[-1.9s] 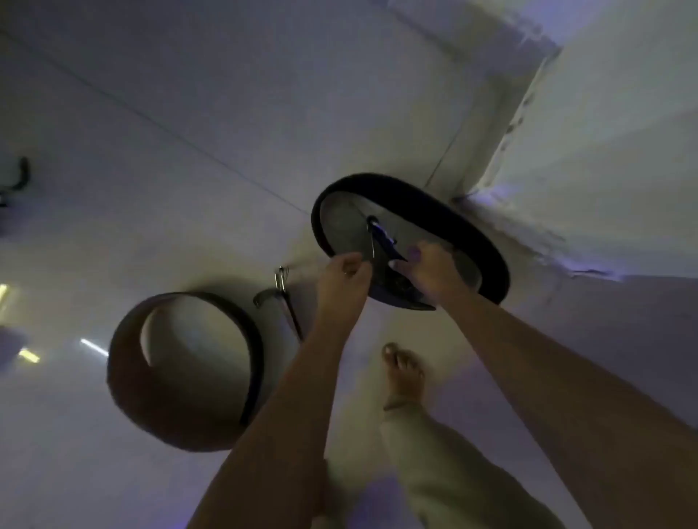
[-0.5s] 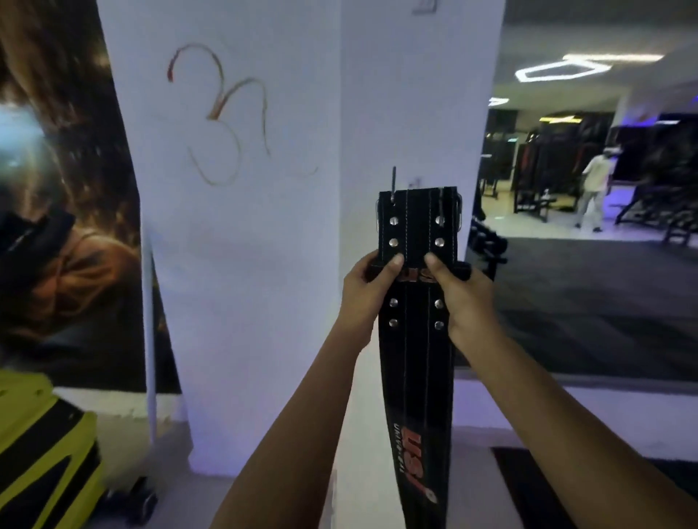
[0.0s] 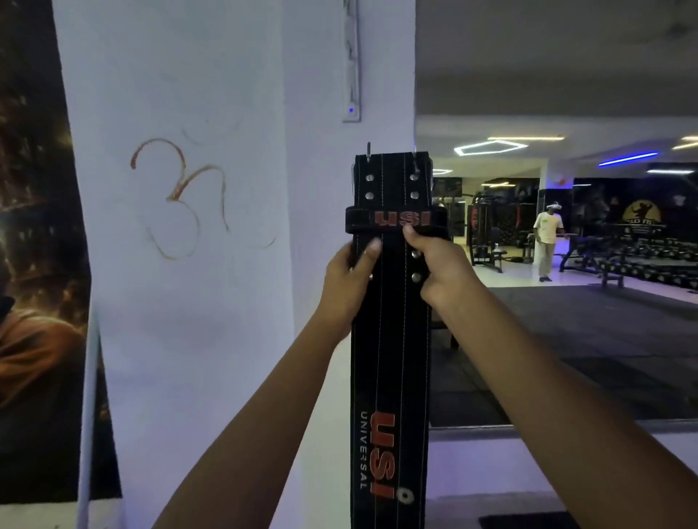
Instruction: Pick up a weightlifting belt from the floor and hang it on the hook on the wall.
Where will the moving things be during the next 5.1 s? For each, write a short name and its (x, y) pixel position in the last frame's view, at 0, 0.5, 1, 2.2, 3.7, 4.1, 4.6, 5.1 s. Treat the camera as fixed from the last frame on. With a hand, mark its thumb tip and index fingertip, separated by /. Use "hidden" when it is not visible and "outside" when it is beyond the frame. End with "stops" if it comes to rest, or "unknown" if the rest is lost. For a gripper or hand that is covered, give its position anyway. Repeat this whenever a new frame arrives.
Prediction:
black USI weightlifting belt: (390, 349) (392, 309) (400, 327) (407, 318) (402, 313) (380, 335) (369, 347) (366, 307)
left hand: (379, 243)/(382, 242) (389, 302)/(395, 303) (400, 377)/(409, 372) (407, 165)/(407, 161) (391, 163)/(390, 157) (373, 152)/(376, 154) (351, 197)/(344, 155) (330, 138)/(346, 149)
right hand: (399, 227)/(403, 230) (411, 174)/(421, 177) (414, 182)/(424, 186) (439, 297)/(431, 312) (442, 130)/(423, 172) (400, 182)/(398, 176) (396, 129)/(382, 147) (396, 140)/(388, 152)

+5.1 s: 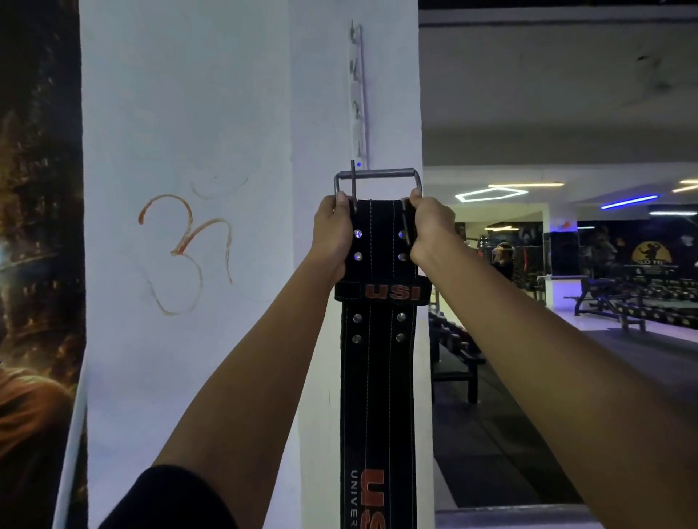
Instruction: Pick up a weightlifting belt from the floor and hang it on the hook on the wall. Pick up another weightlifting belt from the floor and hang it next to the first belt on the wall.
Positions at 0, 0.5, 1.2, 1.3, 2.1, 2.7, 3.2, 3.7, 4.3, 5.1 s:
black USI weightlifting belt: (378, 371) (366, 292) (357, 299) (357, 301) (371, 370) stops
left hand: (338, 194)/(355, 203) (334, 147)/(348, 158) (333, 164)/(345, 175) (335, 165)/(342, 176) (349, 285)/(335, 285) outside outside outside outside (247, 498)/(260, 495)
right hand: (408, 194)/(401, 206) (391, 144)/(389, 161) (381, 160)/(381, 178) (382, 163)/(381, 178) (383, 293)/(388, 290) outside outside outside outside (271, 499)/(264, 496)

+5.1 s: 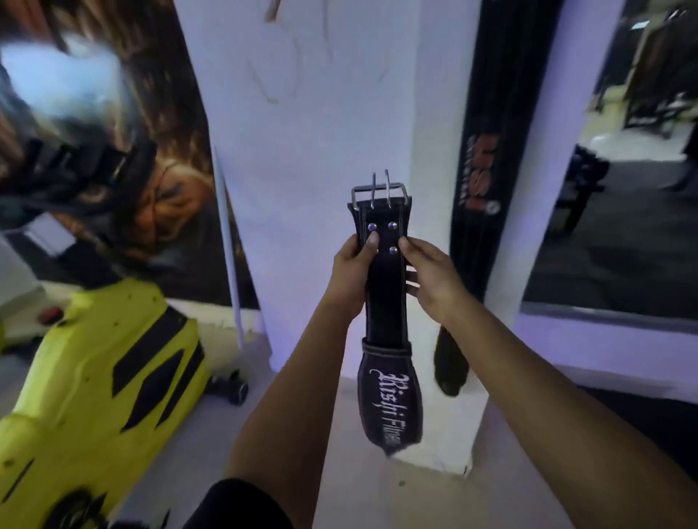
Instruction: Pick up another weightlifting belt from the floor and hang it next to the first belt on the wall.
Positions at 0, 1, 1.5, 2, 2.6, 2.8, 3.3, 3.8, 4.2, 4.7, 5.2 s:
Rishi Fitness leather weightlifting belt: (387, 344) (684, 121) (671, 134) (648, 158) (689, 147) outside outside outside (697, 114) outside (640, 141)
left hand: (378, 238)/(389, 238) (659, 18)/(656, 40) (626, 98)/(633, 112) (581, 208)/(571, 209) outside outside outside outside outside outside outside
right hand: (397, 243)/(390, 241) outside outside outside outside (676, 54)/(664, 73) (648, 125)/(630, 157) (657, 130)/(645, 154) (675, 65)/(673, 90) outside outside

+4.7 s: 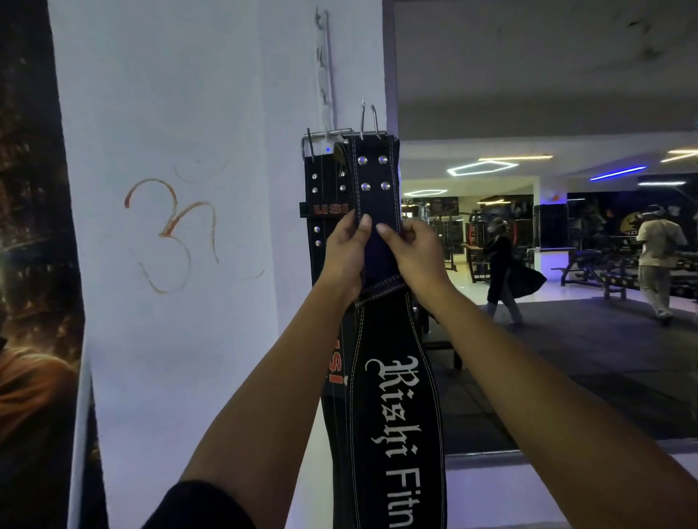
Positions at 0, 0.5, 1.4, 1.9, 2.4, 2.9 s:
Rishi Fitness leather weightlifting belt: (390, 338) (375, 357) (375, 312) (348, 251) (339, 216) (336, 226)
left hand: (367, 219)/(366, 212) (356, 190)/(362, 195) (351, 172)/(352, 180) (317, 120)/(326, 126) (308, 97)/(308, 109) (320, 109)/(314, 116)
right hand: (376, 222)/(385, 232) (372, 219)/(386, 196) (375, 172)/(378, 172) (348, 117)/(341, 127) (335, 90)/(339, 101) (334, 107)/(337, 112)

